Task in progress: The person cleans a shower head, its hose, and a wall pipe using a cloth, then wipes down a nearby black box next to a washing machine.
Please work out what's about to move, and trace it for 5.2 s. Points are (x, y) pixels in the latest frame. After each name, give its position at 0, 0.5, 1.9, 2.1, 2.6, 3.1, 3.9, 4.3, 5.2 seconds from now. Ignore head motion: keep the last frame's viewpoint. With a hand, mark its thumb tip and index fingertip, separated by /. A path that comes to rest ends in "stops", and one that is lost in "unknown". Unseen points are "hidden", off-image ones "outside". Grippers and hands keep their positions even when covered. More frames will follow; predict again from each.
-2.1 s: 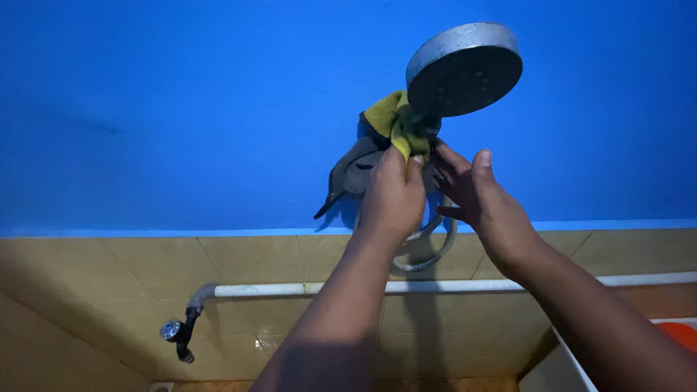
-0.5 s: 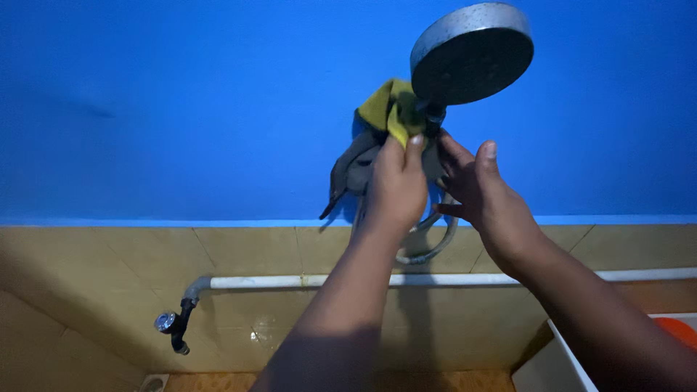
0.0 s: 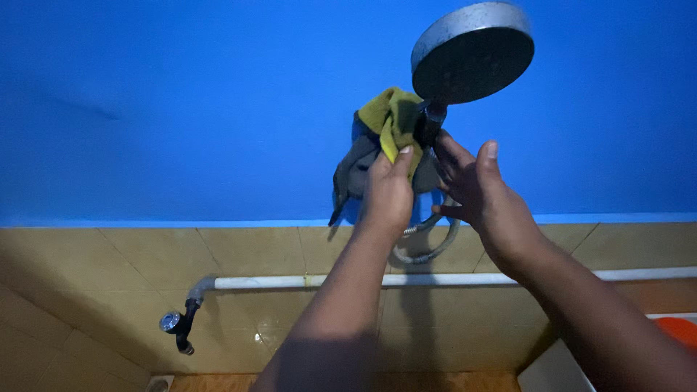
yellow-green and grey cloth: (383, 138) (400, 49) (382, 143) (384, 129) (387, 134) (390, 116) (396, 32) (419, 4) (389, 138)
left hand: (409, 148)/(414, 142) (398, 60)/(414, 44) (415, 154)/(416, 142) (418, 136)/(421, 129) (416, 142)/(417, 134) (419, 130)/(426, 116) (403, 61)/(416, 33) (407, 29)/(425, 23) (415, 141)/(419, 133)
right hand: (490, 145)/(445, 139) (493, 136)/(437, 131) (501, 135)/(437, 135) (495, 137)/(436, 136) (491, 142)/(438, 136) (489, 146)/(429, 141) (483, 145)/(432, 143) (489, 136)/(437, 136) (499, 137)/(454, 134)

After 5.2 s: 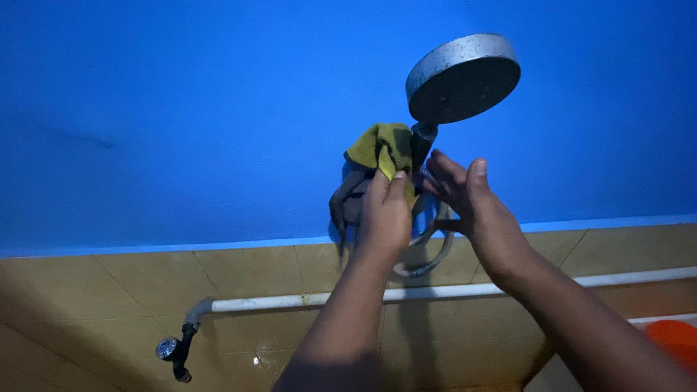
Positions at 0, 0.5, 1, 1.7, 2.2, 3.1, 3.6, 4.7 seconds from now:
yellow-green and grey cloth: (377, 163) (374, 167) (378, 156) (363, 172) (434, 195) (445, 186) (469, 179) (466, 187)
round chrome shower head: (462, 83) (462, 83) (462, 83) (462, 83) (462, 83) (429, 98) (431, 70) (444, 84)
left hand: (401, 165)/(404, 157) (407, 166)/(406, 165) (411, 154)/(418, 155) (403, 161)/(412, 183) (412, 171)/(420, 181) (410, 175)/(402, 142) (425, 165)/(401, 139) (420, 184)/(398, 153)
right hand: (477, 163)/(437, 158) (442, 185)/(443, 148) (449, 184)/(434, 163) (440, 190)/(413, 206) (435, 190)/(424, 211) (435, 187)/(434, 198) (485, 164)/(480, 165) (476, 169)/(468, 169)

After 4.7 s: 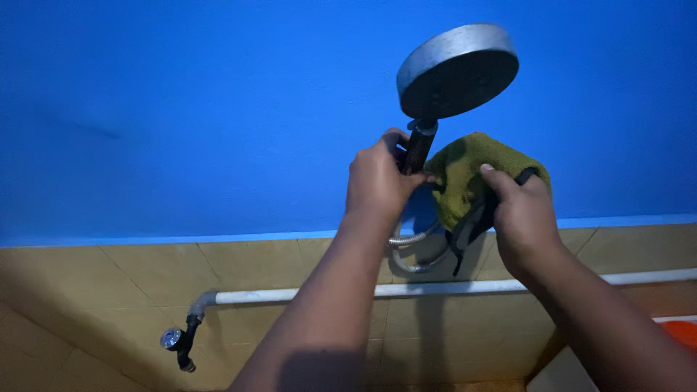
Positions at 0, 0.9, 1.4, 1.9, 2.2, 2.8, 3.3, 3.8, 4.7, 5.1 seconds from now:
yellow-green and grey cloth: (476, 183) (476, 181) (478, 183) (476, 186) (475, 188) (470, 190) (471, 192) (476, 161) (464, 142) (469, 135)
round chrome shower head: (456, 76) (404, 54) (399, 60) (432, 68) (406, 56) (446, 72) (443, 97) (479, 80) (484, 63) (484, 58)
coiled metal shower hose: (412, 236) (412, 236) (412, 236) (412, 236) (412, 236) (412, 236) (412, 236) (412, 236) (404, 216) (407, 215)
left hand: (428, 178)/(407, 146) (429, 156)/(404, 133) (417, 161)/(404, 142) (420, 173)/(410, 128) (417, 166)/(399, 135) (421, 178)/(408, 132) (419, 174)/(410, 149) (418, 165)/(417, 130) (377, 158)/(384, 146) (388, 155)/(400, 143)
right hand: (487, 164)/(478, 164) (490, 164)/(479, 166) (491, 166)/(482, 172) (487, 170)/(477, 168) (485, 172)/(474, 176) (478, 174)/(468, 175) (482, 179)/(473, 183) (432, 158)/(433, 152) (428, 143)/(440, 126) (426, 139)/(437, 128)

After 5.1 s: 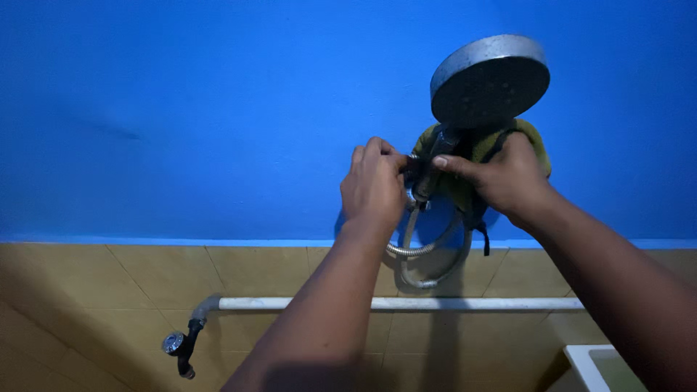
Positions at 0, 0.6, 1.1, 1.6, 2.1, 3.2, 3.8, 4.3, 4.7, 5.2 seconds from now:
yellow-green and grey cloth: (477, 158) (472, 167) (491, 201) (491, 213) (493, 211) (494, 153) (473, 169) (473, 195) (456, 193) (452, 207)
round chrome shower head: (489, 86) (476, 88) (437, 86) (431, 81) (442, 80) (442, 85) (445, 82) (452, 95) (448, 90) (439, 99)
coiled metal shower hose: (417, 235) (417, 246) (414, 244) (414, 236) (418, 234) (408, 249) stops
left hand: (397, 176)/(409, 165) (432, 197)/(417, 179) (423, 195)/(406, 161) (414, 184)/(399, 156) (423, 174)/(409, 128) (421, 178)/(413, 141) (422, 174)/(414, 145) (434, 162)/(418, 140) (434, 162)/(417, 144) (423, 173)/(408, 152)
right hand: (435, 162)/(445, 151) (457, 149)/(461, 145) (509, 182)/(508, 178) (515, 193)/(516, 196) (514, 191)/(512, 193) (502, 134)/(494, 132) (470, 147)/(456, 146) (474, 184)/(471, 166) (451, 196)/(452, 196) (432, 224)/(429, 230)

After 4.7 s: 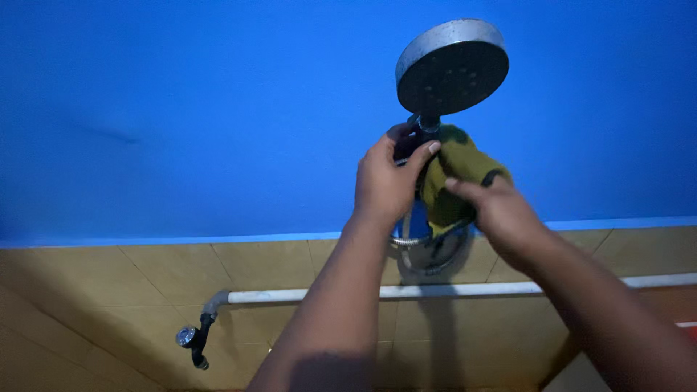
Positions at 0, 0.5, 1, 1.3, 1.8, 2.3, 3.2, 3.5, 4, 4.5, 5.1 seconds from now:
yellow-green and grey cloth: (460, 176) (455, 191) (479, 212) (463, 249) (469, 233) (463, 233) (410, 274) (422, 277) (445, 338) (437, 323) outside
round chrome shower head: (451, 72) (441, 82) (434, 101) stops
coiled metal shower hose: (414, 240) (414, 240) (392, 240) (395, 239) (387, 238) (376, 236) (383, 230) (391, 235) (395, 256) (377, 278) (323, 287)
left hand: (437, 146)/(420, 129) (427, 158)/(411, 137) (386, 204)/(376, 175) (375, 226)/(361, 207) (382, 230)/(369, 221) (381, 239)/(370, 235) (392, 301)/(392, 296) (407, 315)/(407, 309) (409, 328)/(412, 325) (407, 334)/(409, 335) (373, 303)/(380, 317)
right hand: (454, 179)/(455, 181) (436, 209)/(433, 215) (467, 226)/(467, 226) (467, 267)/(472, 262) (451, 259)/(454, 253) (438, 264)/(444, 265) (416, 250)/(412, 280) (417, 277)/(418, 276) (445, 354)/(447, 359) (422, 352)/(420, 361) outside

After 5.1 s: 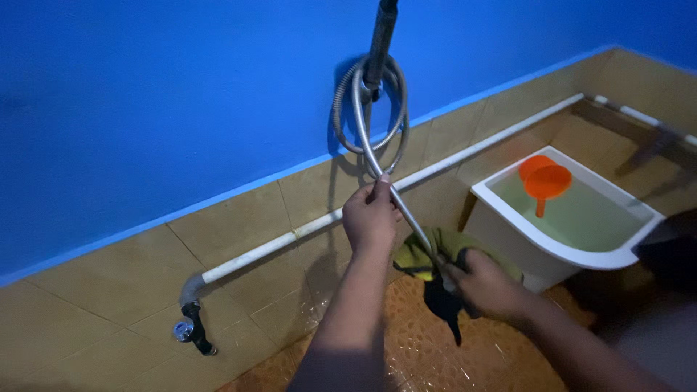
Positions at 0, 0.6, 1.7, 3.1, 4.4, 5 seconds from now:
yellow-green and grey cloth: (446, 265) (485, 203) (612, 221) (542, 242) (553, 234) (544, 225)
coiled metal shower hose: (370, 150) (401, 152) (426, 147) (394, 165) (404, 160) (405, 162)
left hand: (387, 177)/(393, 190) (471, 201)/(446, 217) (565, 200)/(555, 193) (496, 205)/(503, 208) (504, 200)/(500, 201) (500, 199)/(496, 200)
right hand: (445, 266)/(454, 283) (471, 215)/(463, 211) (601, 204)/(591, 212) (546, 243)/(539, 242) (554, 229)/(540, 229) (546, 226)/(539, 236)

